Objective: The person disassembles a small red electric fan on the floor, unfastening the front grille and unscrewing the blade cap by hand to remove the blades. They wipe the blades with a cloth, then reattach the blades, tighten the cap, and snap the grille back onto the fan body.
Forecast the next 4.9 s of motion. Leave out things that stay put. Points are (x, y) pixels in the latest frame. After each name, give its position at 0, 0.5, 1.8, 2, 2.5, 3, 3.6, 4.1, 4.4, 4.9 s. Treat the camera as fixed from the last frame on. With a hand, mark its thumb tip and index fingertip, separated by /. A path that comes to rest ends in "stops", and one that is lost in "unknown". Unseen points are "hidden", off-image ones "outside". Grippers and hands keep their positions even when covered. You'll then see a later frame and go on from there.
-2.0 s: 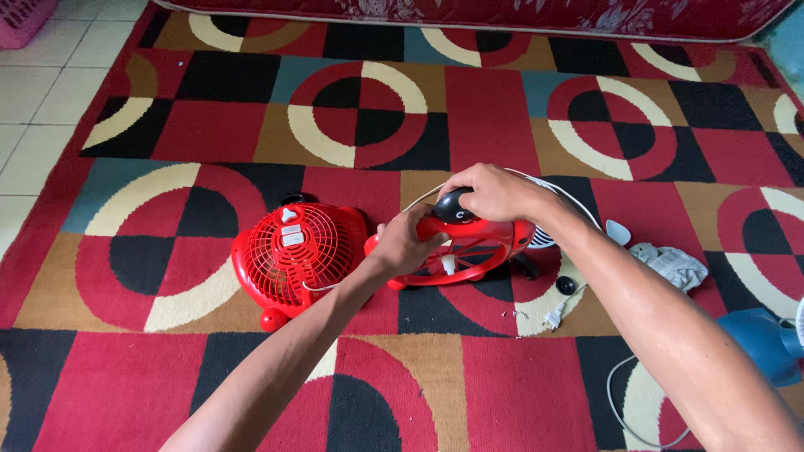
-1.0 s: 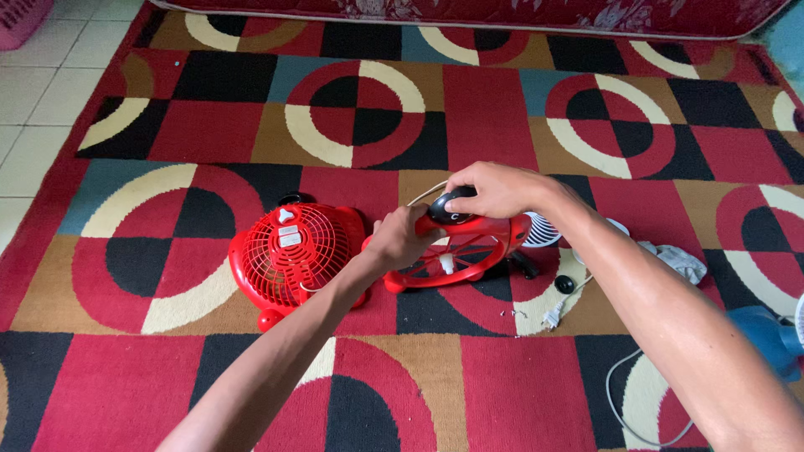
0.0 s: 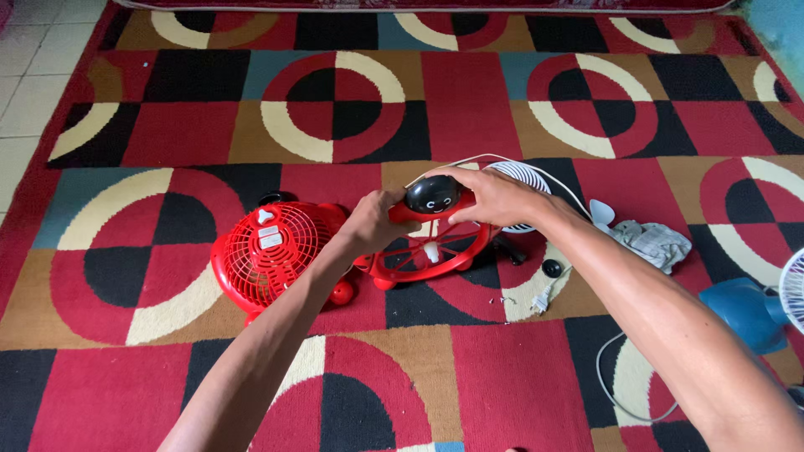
red ladybug fan front housing: (430, 241) (415, 234) (425, 268) (424, 271) (428, 268) stops
white spiral fan grille: (516, 195) (516, 195) (567, 101) (562, 105) (577, 63) (492, 204) (458, 236) (450, 233) (451, 227) (446, 221)
left hand: (417, 228)/(414, 206) (401, 198)/(395, 190) (401, 225)/(399, 228) (404, 222)/(394, 231) (411, 217)/(388, 211) (427, 264)/(415, 244) (403, 269)/(392, 266) (417, 277)/(395, 266) (438, 288)/(410, 247) (441, 292)/(421, 244)
right hand: (450, 226)/(422, 175) (525, 218)/(528, 209) (510, 206)/(559, 194) (512, 207)/(565, 193) (553, 192)/(566, 186) (510, 250)/(507, 220) (451, 281)/(474, 230) (443, 283)/(470, 235) (447, 286)/(463, 242) (442, 291)/(448, 244)

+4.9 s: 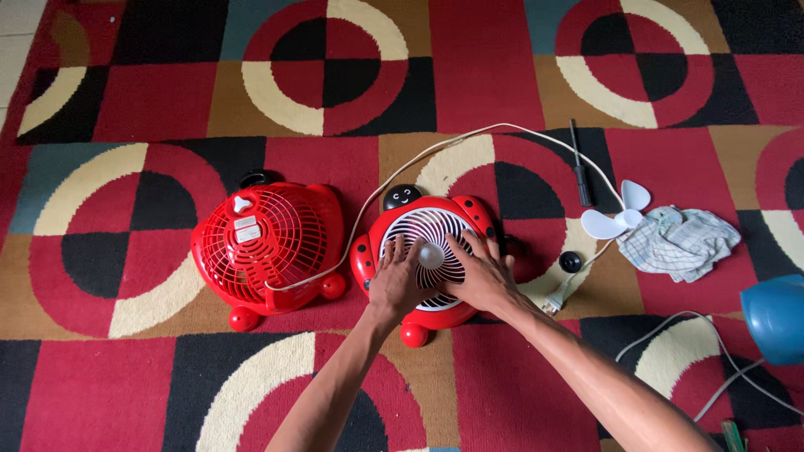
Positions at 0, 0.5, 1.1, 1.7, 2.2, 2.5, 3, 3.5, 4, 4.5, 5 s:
small black round cap: (570, 261) (570, 261) (570, 261) (568, 259) (546, 252) (482, 240) (453, 248) (433, 254) stops
left hand: (441, 292)/(419, 236) (435, 296)/(418, 235) (438, 294)/(425, 236) (438, 291)/(429, 241) (424, 283)/(410, 246) (423, 286)/(410, 251) (424, 281)/(416, 258) (435, 299)/(432, 269) (430, 301)/(431, 272) stops
right hand: (441, 292)/(450, 237) (437, 291)/(451, 236) (463, 286)/(467, 249) (560, 267)/(566, 232) (541, 251)/(553, 249) (481, 238)/(489, 233) (464, 248)/(446, 234) (436, 266)/(429, 247) (431, 270)/(423, 250) (429, 270)/(427, 252) (431, 264)/(447, 253)

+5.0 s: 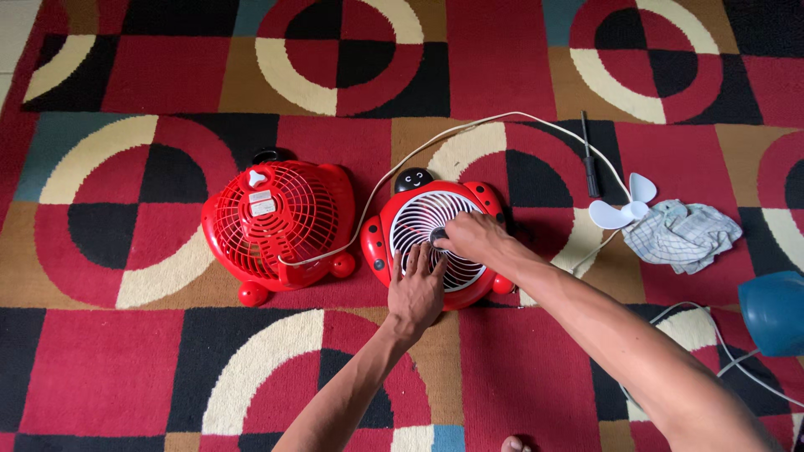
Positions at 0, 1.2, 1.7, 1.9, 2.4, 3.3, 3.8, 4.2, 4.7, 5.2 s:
left hand: (436, 281)/(443, 253) (438, 282)/(442, 252) (439, 286)/(442, 254) (438, 285)/(441, 253) (437, 285)/(440, 253) (437, 283)/(440, 255) (430, 284)/(438, 255) (431, 285)/(437, 248) (426, 282)/(386, 283) (429, 272)/(417, 267)
right hand: (443, 245)/(458, 236) (434, 243)/(439, 224) (439, 248)/(442, 223) (439, 250)/(443, 228) (440, 251)/(446, 227) (430, 226)/(449, 232) (431, 243)/(450, 230) (430, 222)/(447, 231) (475, 218)/(505, 199) (494, 213)/(486, 215)

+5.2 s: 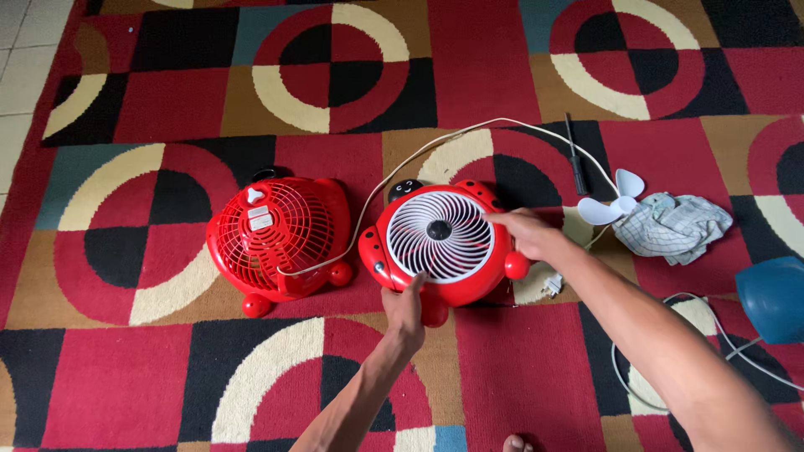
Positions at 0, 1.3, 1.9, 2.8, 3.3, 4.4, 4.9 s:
red ladybug fan front housing: (440, 242) (523, 131) stops
red fan rear housing with cord: (278, 237) (280, 236) (260, 221) (285, 234) (282, 240) (412, 211) (421, 212)
white spiral fan grille: (438, 234) (523, 132) stops
left hand: (420, 275)/(409, 271) (343, 278)/(348, 259) (297, 269)/(324, 246) (248, 218)/(208, 223) (242, 223)/(202, 230) (438, 276)/(443, 261) (471, 276)/(480, 246)
right hand: (481, 215)/(474, 218) (499, 190)/(494, 166) (414, 252)/(414, 238) (328, 223)/(329, 236) (294, 219)/(301, 230) (468, 200)/(456, 220) (623, 212)/(625, 197)

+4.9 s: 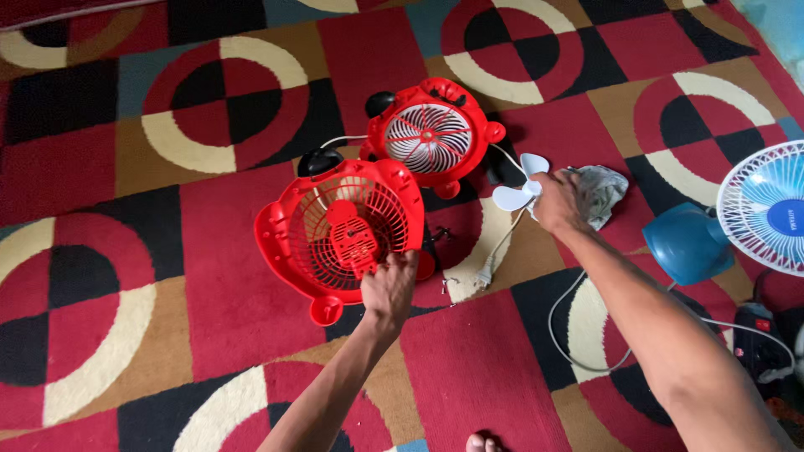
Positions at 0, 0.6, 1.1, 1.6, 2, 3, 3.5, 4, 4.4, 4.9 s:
white three-blade fan propeller: (530, 188) (526, 153) (518, 183) (448, 177) (407, 204) (405, 221) (369, 198) (383, 207) (387, 214) (366, 195)
light checked cloth: (595, 195) (584, 190) (545, 213) (540, 220) (582, 164) (460, 289) (474, 164) (423, 128) (403, 135) (403, 213)
left hand: (399, 288)/(403, 257) (465, 248)/(454, 243) (490, 173)/(497, 172) (408, 175)/(427, 166) (378, 202)/(403, 195) (408, 231)/(405, 220) (331, 198)/(363, 188) (334, 190)/(373, 188) (342, 198)/(385, 199) (326, 196)/(385, 188)
right hand: (528, 195)/(527, 181) (538, 160)/(539, 162) (561, 163)/(544, 157) (516, 275)/(515, 240) (594, 154)/(601, 160) (432, 239)/(422, 240) (536, 122)/(501, 102) (434, 110)/(438, 97) (400, 152)/(407, 129) (395, 236)/(395, 199)

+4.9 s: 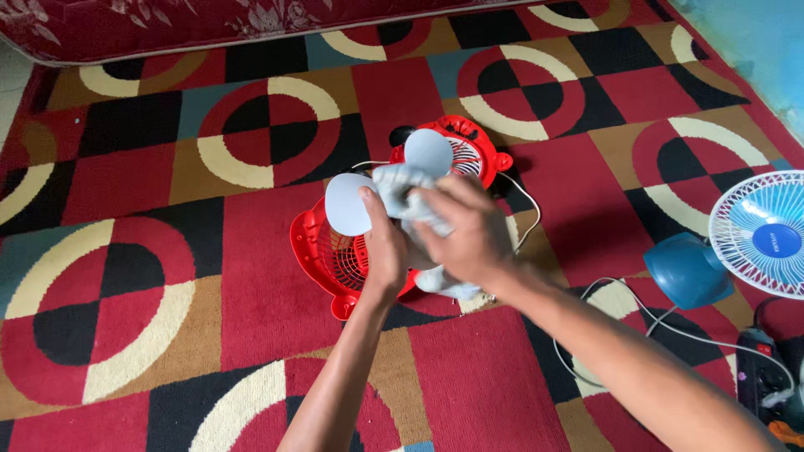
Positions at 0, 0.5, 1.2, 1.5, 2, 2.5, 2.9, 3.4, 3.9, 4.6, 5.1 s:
white three-blade fan propeller: (392, 198) (389, 220) (363, 195) (343, 212) (338, 192) (408, 244) (429, 274) (405, 250) (309, 199) (368, 223) (397, 213)
light checked cloth: (421, 220) (419, 261) (413, 262) (449, 244) (400, 246) (431, 256) (425, 265) (414, 219) (474, 255) (396, 378) (396, 378)
left hand: (363, 192)/(409, 191) (376, 198)/(395, 221) (339, 198)/(369, 192) (315, 206)/(351, 181) (314, 187)/(352, 164) (423, 236)/(417, 216) (448, 293)/(450, 259) (382, 215)/(404, 233) (276, 176)/(312, 192) (367, 196)/(372, 201) (353, 220)/(351, 215)
right hand: (418, 221)/(419, 191) (419, 259)/(411, 249) (394, 247)/(382, 215) (458, 187)/(453, 183) (396, 238)/(401, 267) (471, 176)/(449, 181) (416, 216)/(413, 227) (410, 215)/(412, 212) (473, 175)/(462, 205) (374, 242)/(371, 215) (401, 212)/(392, 216)

